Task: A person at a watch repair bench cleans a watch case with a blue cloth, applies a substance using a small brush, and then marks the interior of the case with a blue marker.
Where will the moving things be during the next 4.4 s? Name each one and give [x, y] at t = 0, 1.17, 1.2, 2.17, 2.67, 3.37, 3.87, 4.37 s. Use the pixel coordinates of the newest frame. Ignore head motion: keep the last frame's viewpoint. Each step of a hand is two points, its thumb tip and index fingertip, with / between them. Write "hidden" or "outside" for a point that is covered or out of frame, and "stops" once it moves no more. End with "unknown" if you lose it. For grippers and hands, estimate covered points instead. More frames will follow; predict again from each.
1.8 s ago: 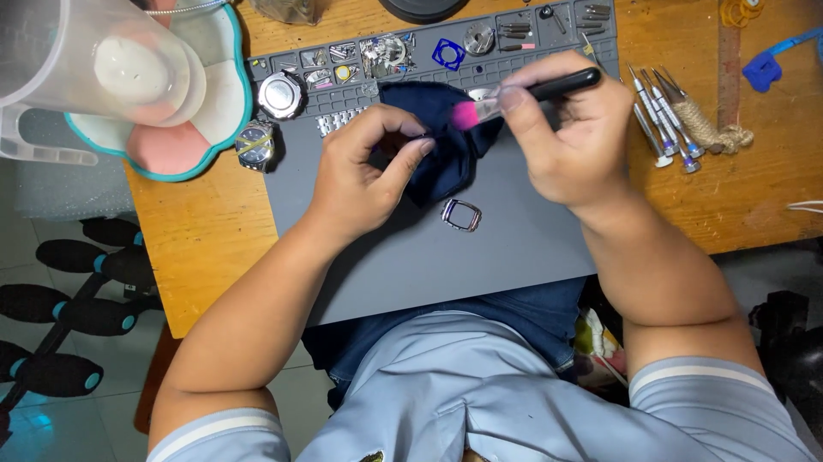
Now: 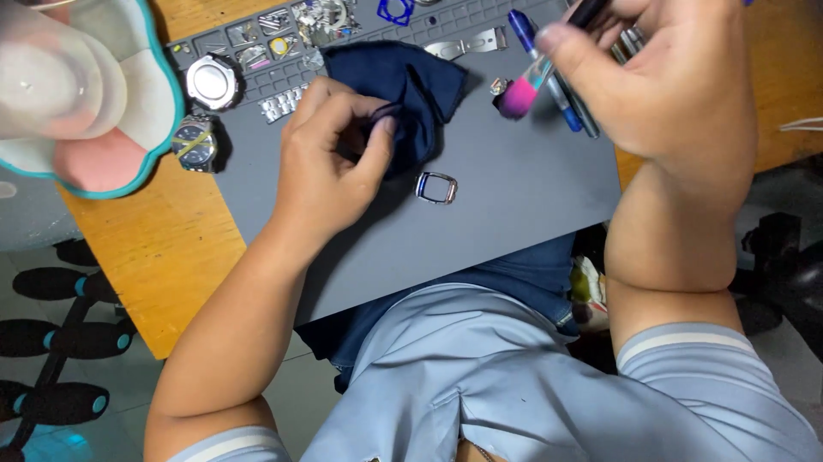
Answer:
pink-bristled brush with black handle: [561, 42] [536, 146] stops
blue and silver marker: [550, 80] hidden hidden [589, 90] [558, 94] [565, 78] [580, 83] [526, 69]
blue marker cap: [522, 30] [478, 13] [463, 16] [566, 71] [528, 80] [515, 65] stops
clear rectangular watch glass: hidden [352, 100] [351, 100] [371, 107] [373, 110] [378, 109] [377, 118] [397, 122]
left hand: [385, 122]/[384, 117] [354, 103]/[363, 89] [352, 102]/[361, 87] [368, 112]/[368, 103] [367, 110]/[369, 105] [370, 108]/[371, 103] [373, 123]/[378, 118] [387, 131]/[405, 86]
right hand: [544, 39]/[581, 22] [483, 32]/[482, 6] [478, 37]/[472, 9] [560, 94]/[585, 10] [535, 97]/[545, 70] [517, 97]/[555, 35] [582, 19]/[563, 14] [490, 54]/[464, 44]

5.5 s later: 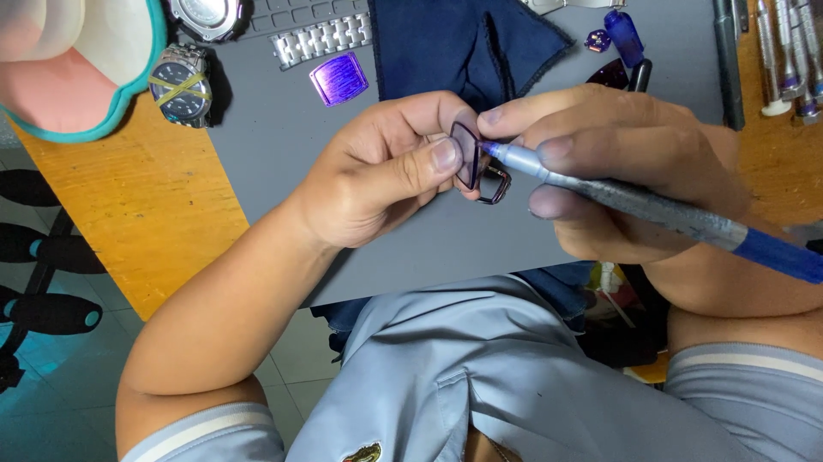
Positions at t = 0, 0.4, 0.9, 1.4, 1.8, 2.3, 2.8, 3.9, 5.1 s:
blue and silver marker: [658, 212] [663, 214] [665, 222] [670, 212] [669, 213] [670, 217] [669, 227] [664, 235] [662, 239]
right hand: [544, 204]/[554, 158] [546, 206]/[555, 162] [549, 208]/[552, 170] [558, 209]/[565, 163] [553, 204]/[555, 165] [552, 203]/[554, 174] [555, 220]/[552, 184] [546, 228]/[543, 193] [547, 221]/[545, 195]

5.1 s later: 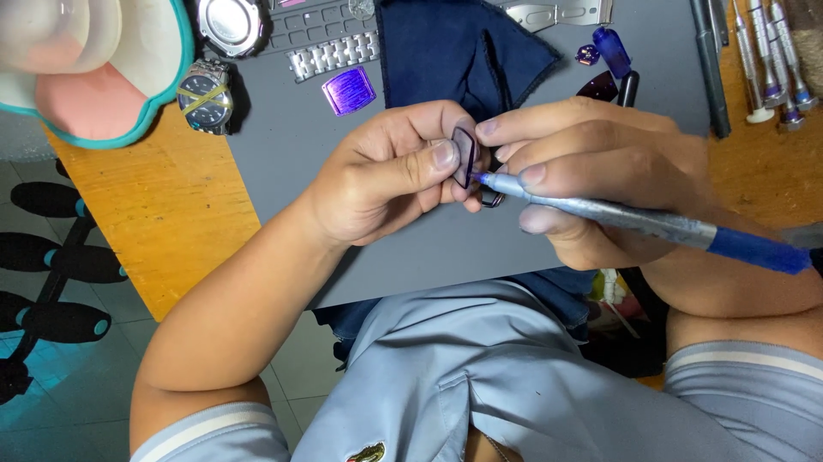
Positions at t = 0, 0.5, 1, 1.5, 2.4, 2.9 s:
blue and silver marker: [640, 219] [650, 204] [635, 233] [727, 190] [725, 167] [727, 166]
clear rectangular watch glass: [463, 157] [464, 158] [460, 157] [450, 138] [439, 120] [449, 129]
left hand: [452, 155]/[470, 163] [455, 158]/[471, 162] [450, 154]/[464, 164] [447, 145]/[439, 136] [432, 124]/[430, 115] [442, 139]/[441, 116]
right hand: [539, 208]/[536, 184] [539, 200]/[543, 161] [517, 232]/[517, 200] [610, 184]/[610, 149] [603, 155]/[614, 130] [609, 152]/[613, 126]

